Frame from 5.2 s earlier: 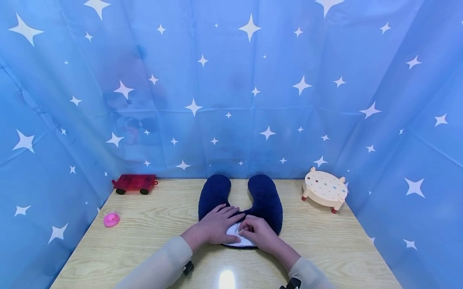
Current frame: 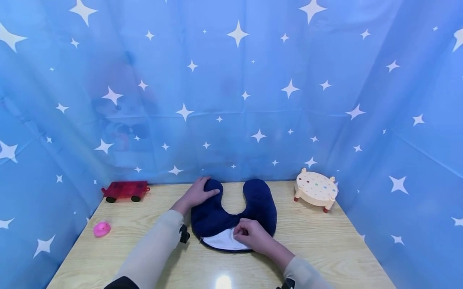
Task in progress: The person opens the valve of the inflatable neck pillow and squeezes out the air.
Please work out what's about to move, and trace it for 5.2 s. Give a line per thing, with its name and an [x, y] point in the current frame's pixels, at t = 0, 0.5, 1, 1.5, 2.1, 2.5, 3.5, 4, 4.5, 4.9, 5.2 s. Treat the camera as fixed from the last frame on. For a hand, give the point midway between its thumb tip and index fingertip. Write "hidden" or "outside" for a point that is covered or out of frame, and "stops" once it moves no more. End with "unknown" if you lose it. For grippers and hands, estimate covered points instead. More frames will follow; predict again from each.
left hand: [219, 183] [222, 182] [232, 193] [230, 202] [229, 214] [229, 222] [231, 226] stops

